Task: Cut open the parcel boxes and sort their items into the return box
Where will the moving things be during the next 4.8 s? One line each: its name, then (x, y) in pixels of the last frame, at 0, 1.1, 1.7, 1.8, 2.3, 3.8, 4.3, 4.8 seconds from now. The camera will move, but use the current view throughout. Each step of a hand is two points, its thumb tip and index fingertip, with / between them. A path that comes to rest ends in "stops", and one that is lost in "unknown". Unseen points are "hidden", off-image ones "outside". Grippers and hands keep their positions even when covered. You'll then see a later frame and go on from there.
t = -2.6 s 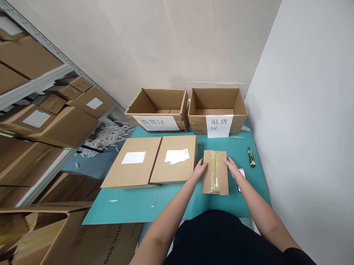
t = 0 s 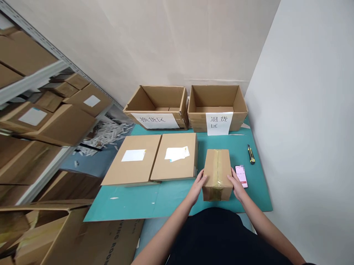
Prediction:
black and yellow utility knife: (251, 154) (251, 154) (250, 150) (251, 151) (250, 151) (217, 154) stops
left hand: (206, 174)/(206, 168) (209, 179)/(203, 169) (205, 178)/(201, 171) (205, 178)/(201, 172) (205, 178)/(201, 173) (209, 170)/(207, 159) stops
right hand: (229, 174)/(228, 165) (223, 177)/(225, 166) (249, 157)/(250, 155) (251, 157)/(252, 155) (250, 158)/(254, 155) (221, 162)/(221, 152) (219, 163)/(219, 152) (218, 164)/(220, 152)

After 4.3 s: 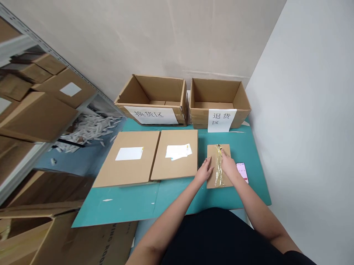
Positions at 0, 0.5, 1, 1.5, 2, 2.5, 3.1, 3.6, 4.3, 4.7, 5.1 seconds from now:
black and yellow utility knife: (221, 152) (221, 153) (221, 153) (220, 155) (221, 161) (221, 170) (223, 186) (226, 196) (232, 197) (237, 167) (226, 137)
right hand: (222, 161)/(222, 149) (221, 161)/(222, 149) (221, 163)/(222, 150) (220, 165)/(222, 153) (222, 171)/(222, 159) (225, 182)/(223, 169) (229, 201)/(224, 185) (233, 212)/(227, 195) (236, 206)/(234, 190) (237, 175)/(237, 167) (227, 144)/(226, 142)

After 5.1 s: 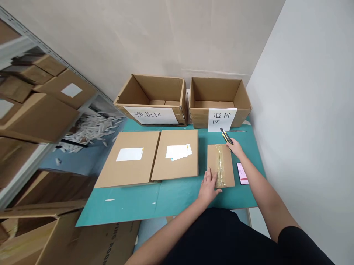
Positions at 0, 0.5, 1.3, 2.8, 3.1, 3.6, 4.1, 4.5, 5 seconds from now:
small taped cardboard box: (220, 166) (221, 168) (220, 179) (219, 179) (219, 181) stops
black and yellow utility knife: (227, 137) (237, 144) (242, 163) (244, 164) (246, 167) (248, 170) (251, 174) stops
left hand: (220, 191)/(217, 172) (206, 185)/(211, 171) (215, 187)/(209, 171) (215, 188)/(209, 171) (215, 189)/(210, 172) (215, 186)/(210, 171) stops
right hand: (227, 144)/(226, 142) (237, 150)/(236, 147) (244, 166)/(241, 163) (245, 167)/(241, 162) (248, 170)/(243, 164) (250, 175)/(245, 168) (253, 177)/(248, 171) (253, 178)/(248, 172) (254, 179)/(250, 174)

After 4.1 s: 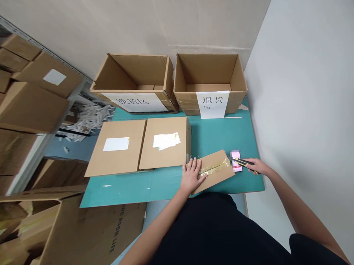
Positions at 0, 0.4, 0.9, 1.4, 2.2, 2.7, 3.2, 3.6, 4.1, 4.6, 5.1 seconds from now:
black and yellow utility knife: (243, 163) (244, 164) (243, 164) (244, 167) (244, 165) (244, 164) (243, 164) (243, 163) (245, 172) (244, 166) (241, 165)
left hand: (205, 174)/(200, 160) (205, 175)/(201, 160) (205, 174)/(200, 160) (209, 182)/(206, 169) (215, 186)/(213, 170) stops

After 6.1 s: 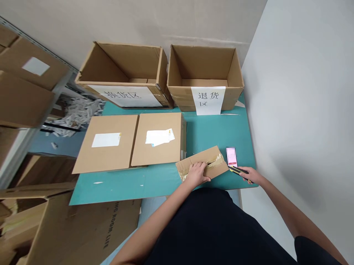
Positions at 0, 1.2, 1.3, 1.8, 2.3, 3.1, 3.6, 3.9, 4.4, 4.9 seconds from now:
black and yellow utility knife: (239, 172) (235, 162) (235, 162) (237, 164) (237, 161) (235, 164) (239, 169) (239, 165) (239, 166) (235, 159)
left hand: (209, 180)/(207, 167) (209, 181)/(207, 168) (209, 181)/(207, 168) (209, 182)/(207, 168) (209, 182)/(207, 168) (209, 181)/(207, 167) (209, 181)/(207, 168) (209, 179)/(207, 166) (206, 169)/(207, 167) (209, 160)/(207, 161)
right hand: (238, 173)/(235, 166) (235, 165)/(232, 158) (235, 165)/(233, 159) (238, 167)/(236, 161) (237, 164)/(235, 158) (235, 166)/(232, 160) (238, 171)/(235, 164) (239, 168)/(236, 162) (239, 166)/(238, 161) (235, 161)/(234, 156)

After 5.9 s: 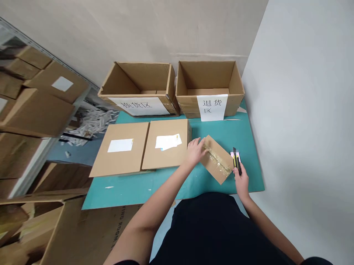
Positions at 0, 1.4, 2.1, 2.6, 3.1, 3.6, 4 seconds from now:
small taped cardboard box: (215, 159) (212, 165) (210, 170) (209, 174) stops
black and yellow utility knife: (237, 161) (229, 150) (230, 149) (237, 160) (239, 162) (237, 162) (240, 165)
left hand: (207, 151)/(205, 140) (210, 166)/(209, 151) (209, 171)/(208, 157) (205, 172)/(211, 160) (207, 172)/(213, 159) (213, 167)/(216, 160) (215, 169)/(218, 162)
right hand: (236, 168)/(237, 161) (230, 156)/(229, 150) (231, 153)/(229, 149) (237, 162)/(235, 157) (239, 165)/(236, 159) (238, 165)/(234, 157) (239, 166)/(235, 160)

